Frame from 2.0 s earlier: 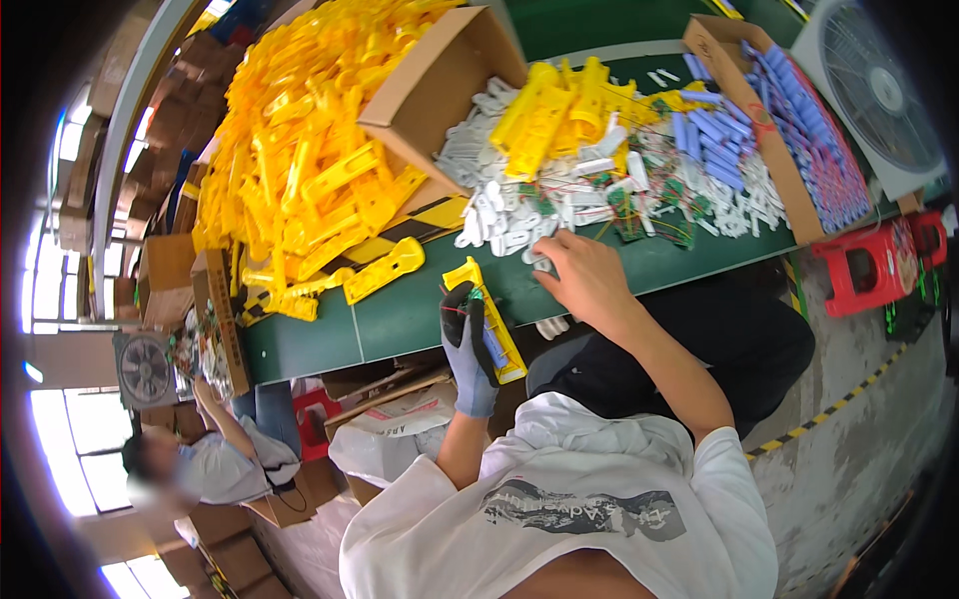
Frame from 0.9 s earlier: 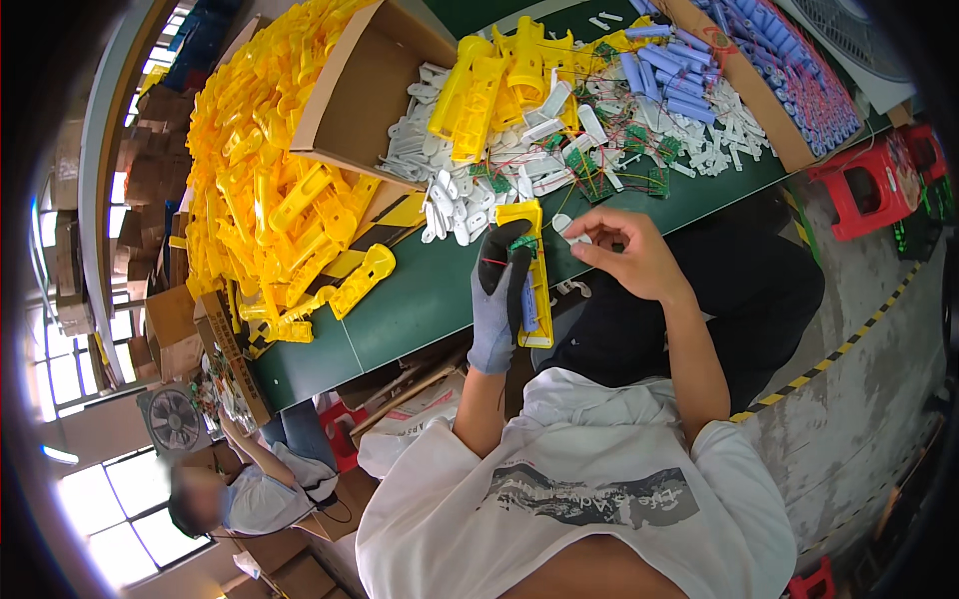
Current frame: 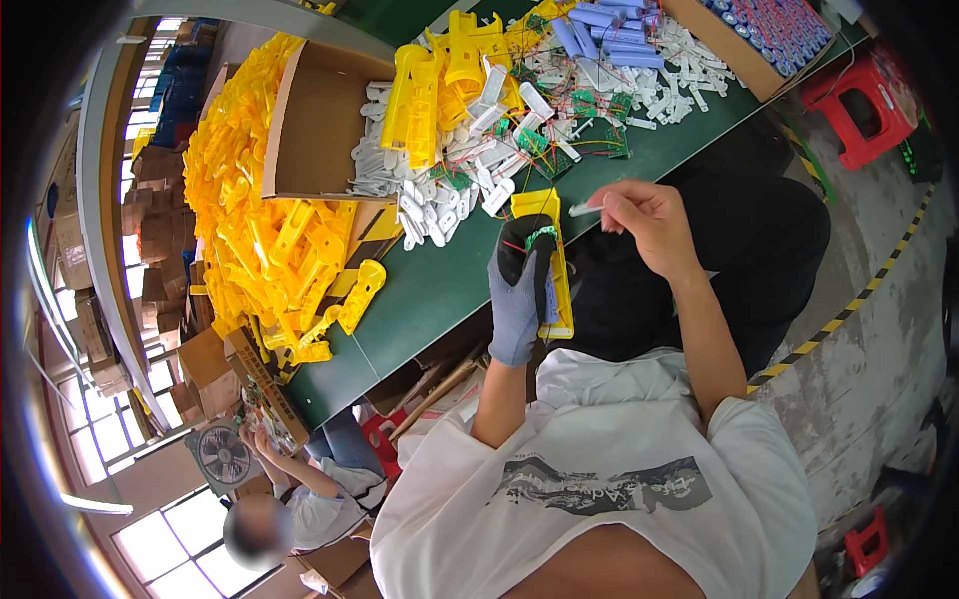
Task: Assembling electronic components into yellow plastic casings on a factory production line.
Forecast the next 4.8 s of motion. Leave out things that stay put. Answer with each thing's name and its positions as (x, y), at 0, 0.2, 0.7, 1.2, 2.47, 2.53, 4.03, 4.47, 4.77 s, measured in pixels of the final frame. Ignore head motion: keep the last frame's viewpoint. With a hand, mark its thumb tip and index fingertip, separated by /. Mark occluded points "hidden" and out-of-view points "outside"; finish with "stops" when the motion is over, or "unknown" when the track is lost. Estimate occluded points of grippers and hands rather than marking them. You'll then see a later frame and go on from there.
yellow plastic casing with battery: (550, 265) (552, 264) (553, 260) (565, 254) outside outside outside stops
white oval plastic clip: (586, 208) (570, 259) (566, 232) (578, 235) hidden hidden hidden hidden hidden
left hand: (548, 236)/(548, 226) (546, 232)/(548, 224) (544, 236)/(540, 219) (568, 241)/(563, 217) outside outside (355, 230)/(320, 239) (287, 275)/(257, 290) (273, 340)/(268, 311)
right hand: (610, 197)/(599, 192) (576, 233)/(568, 250) (558, 256)/(559, 213) (582, 258)/(579, 215) (634, 184)/(631, 166) (629, 203)/(629, 203) (641, 240)/(645, 258) (603, 197)/(609, 212) (512, 117)/(512, 101)

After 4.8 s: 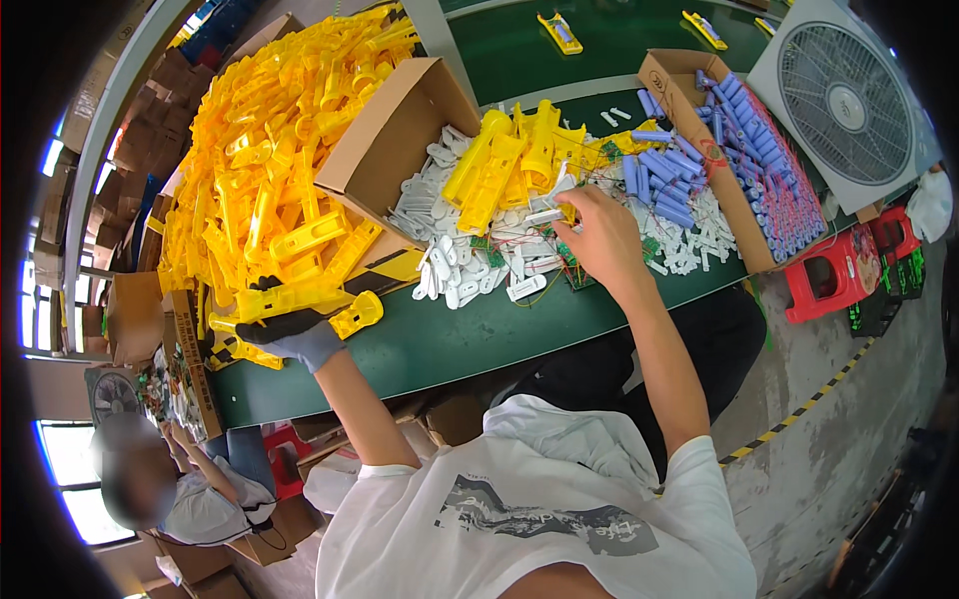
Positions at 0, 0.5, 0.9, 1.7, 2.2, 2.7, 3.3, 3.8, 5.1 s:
yellow plastic casing: (288, 298) (365, 293) (497, 201) (599, 222) (589, 235) (623, 204) (625, 206) (561, 157) (621, 311)
green circuit board wired to white light module: (569, 202) (686, 179) (576, 277) (598, 286) (611, 292) (624, 298) (603, 310) (641, 308) (643, 286)
left hand: (242, 324)/(244, 291) (283, 306)/(294, 245) (463, 130)/(477, 99) (600, 171)/(587, 107) (582, 139)/(605, 153) (586, 124)/(611, 133) (596, 123)/(625, 138) (518, 65)/(542, 77) (629, 278)/(637, 265)
right hand: (561, 220)/(566, 206) (679, 201)/(685, 193) (610, 295)/(613, 289) (598, 294)/(588, 223) (583, 318)/(582, 250) (631, 286)/(622, 217) (648, 291)/(632, 232) (637, 337)/(649, 303) (652, 282)/(650, 283)

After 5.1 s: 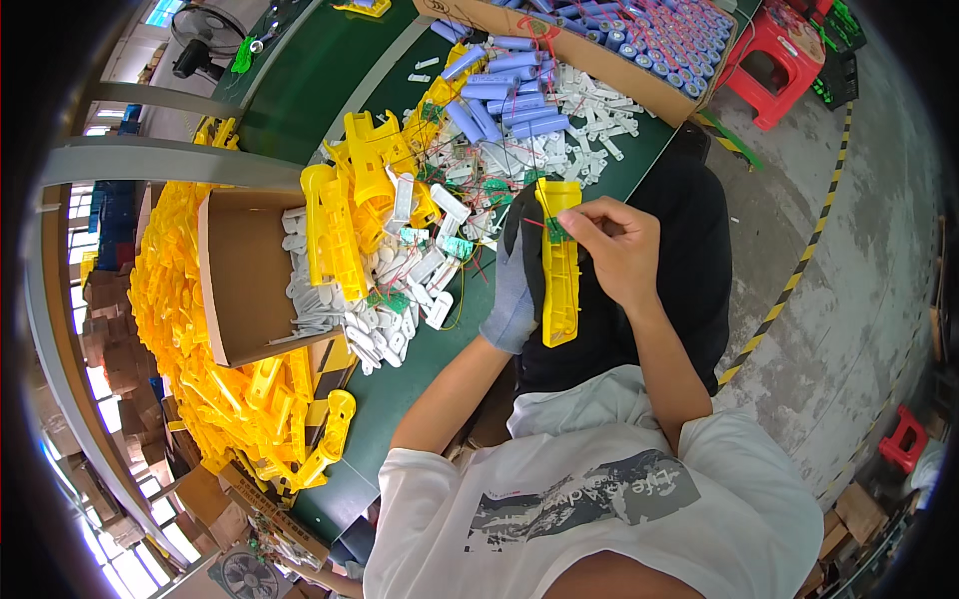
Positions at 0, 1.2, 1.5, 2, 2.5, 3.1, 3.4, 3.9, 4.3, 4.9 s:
yellow plastic casing: (559, 262) (569, 245) (568, 242) (568, 246) (582, 251) (568, 260) (543, 292) (533, 329) (521, 324) (544, 339)
green circuit board wired to white light module: (557, 229) (568, 222) (564, 216) (564, 222) (579, 224) (563, 234) (542, 270) (526, 312) (508, 321) hidden
left hand: (542, 225)/(546, 201) (557, 226)/(558, 206) (552, 224)/(550, 197) (546, 232)/(549, 205) (563, 238)/(544, 201) (563, 234)/(550, 207) (537, 265)/(529, 234) (523, 316)/(513, 293) (525, 322)/(511, 304) (550, 356)/(536, 330)
right hand: (564, 219)/(564, 219) (584, 220)/(575, 210) (581, 223)/(576, 203) (579, 225)/(586, 224) (593, 230)/(598, 238) (584, 239)/(594, 247) (572, 271)/(578, 276) (542, 322)/(550, 324) (539, 307)/(542, 305) (434, 231)/(434, 223)

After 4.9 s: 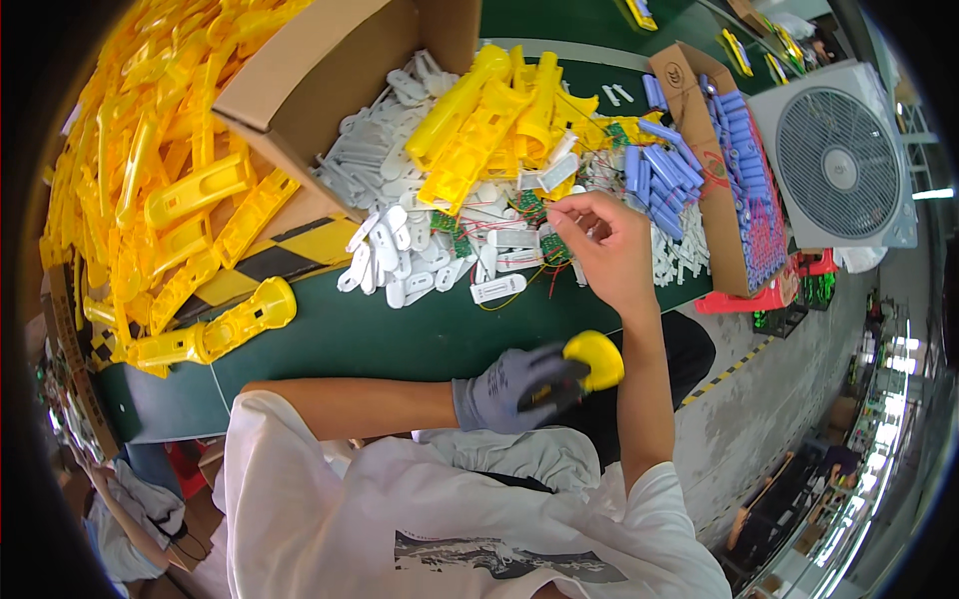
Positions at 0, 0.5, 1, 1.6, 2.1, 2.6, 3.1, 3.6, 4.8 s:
yellow plastic casing: (577, 374) (596, 437) (561, 360) (554, 343) (559, 348) (559, 344) (560, 347) (560, 347) (553, 352)
green circuit board wired to white light module: hidden hidden (554, 346) (556, 326) (563, 336) (561, 333) (563, 334) (562, 338) (554, 335)
white oval plastic clip: hidden (437, 234) (547, 241) (577, 366) (580, 363) (570, 369) (585, 362) (579, 344) (578, 359)
left hand: (567, 391)/(580, 364) (566, 460)/(587, 447) (567, 362)/(573, 339) (556, 322)/(557, 303) (566, 339)/(567, 314) (568, 339)/(566, 315) (562, 336)/(565, 315) (565, 344)/(563, 318) (556, 329)/(560, 318)
right hand: (558, 219)/(560, 213) (432, 250)/(445, 229) (571, 245)/(574, 240) (574, 378)/(602, 372) (573, 365)/(599, 348) (571, 363)/(586, 346) (582, 363)/(599, 339) (566, 360)/(590, 317) (576, 355)/(584, 343)

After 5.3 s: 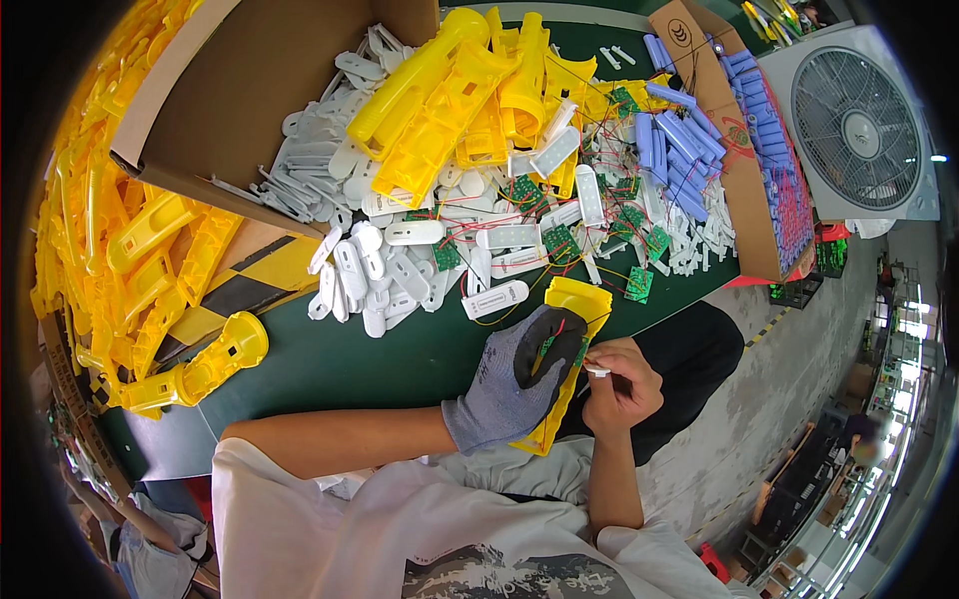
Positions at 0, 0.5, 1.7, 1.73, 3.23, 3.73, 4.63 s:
yellow plastic casing: (562, 367) (564, 363) (564, 364) (564, 367) (564, 355) (542, 332) (551, 304)
green circuit board wired to white light module: (563, 349) (564, 345) (573, 359) (573, 360) (578, 347) (538, 307) (519, 256)
white oval plastic clip: (596, 370) (596, 369) (581, 369) (583, 370) (586, 350) (581, 330) (538, 257)
left hand: (564, 347)/(573, 331) (562, 358)/(573, 326) (562, 367)/(571, 335) (562, 368)/(572, 336) (567, 362)/(577, 333) (539, 320)/(548, 283) (514, 283)/(497, 245)
right hand: (586, 361)/(597, 357) (587, 372)/(601, 362) (569, 384)/(590, 351) (570, 386)/(591, 350) (577, 370)/(588, 333) (577, 368)/(595, 308) (566, 366)/(599, 307)

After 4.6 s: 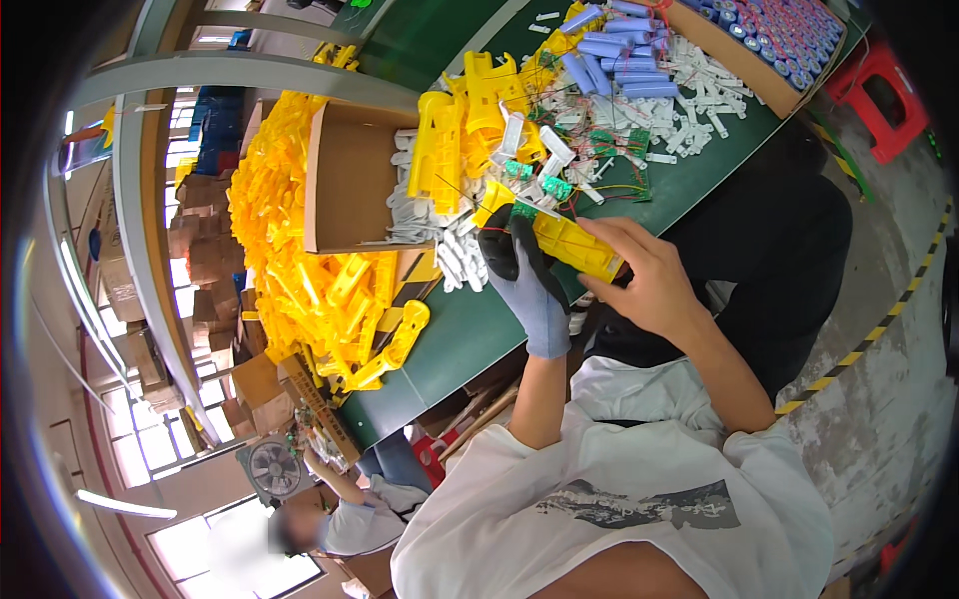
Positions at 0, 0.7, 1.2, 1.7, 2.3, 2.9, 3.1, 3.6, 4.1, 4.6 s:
yellow plastic casing: (554, 235) (568, 276) (574, 272) (579, 261) (571, 256) stops
small white plastic plug: hidden hidden hidden hidden hidden hidden hidden (707, 110) (724, 116) (644, 212)
left hand: (523, 233)/(506, 214) (569, 295)/(565, 268) (554, 289)/(551, 272) (570, 288)/(559, 273) (548, 282)/(539, 268) (553, 279)/(541, 267) (555, 280)/(543, 266) (555, 282)/(543, 267) (551, 284)/(539, 271) (556, 291)/(542, 270)
right hand: (591, 278)/(587, 223) (604, 296)/(598, 262) (614, 289)/(601, 254) (629, 249)/(623, 218) (710, 144)/(713, 128) (705, 136)/(714, 129) (709, 133)/(712, 119) (709, 120)/(713, 104) (723, 121)/(733, 120) (661, 217)/(660, 202)

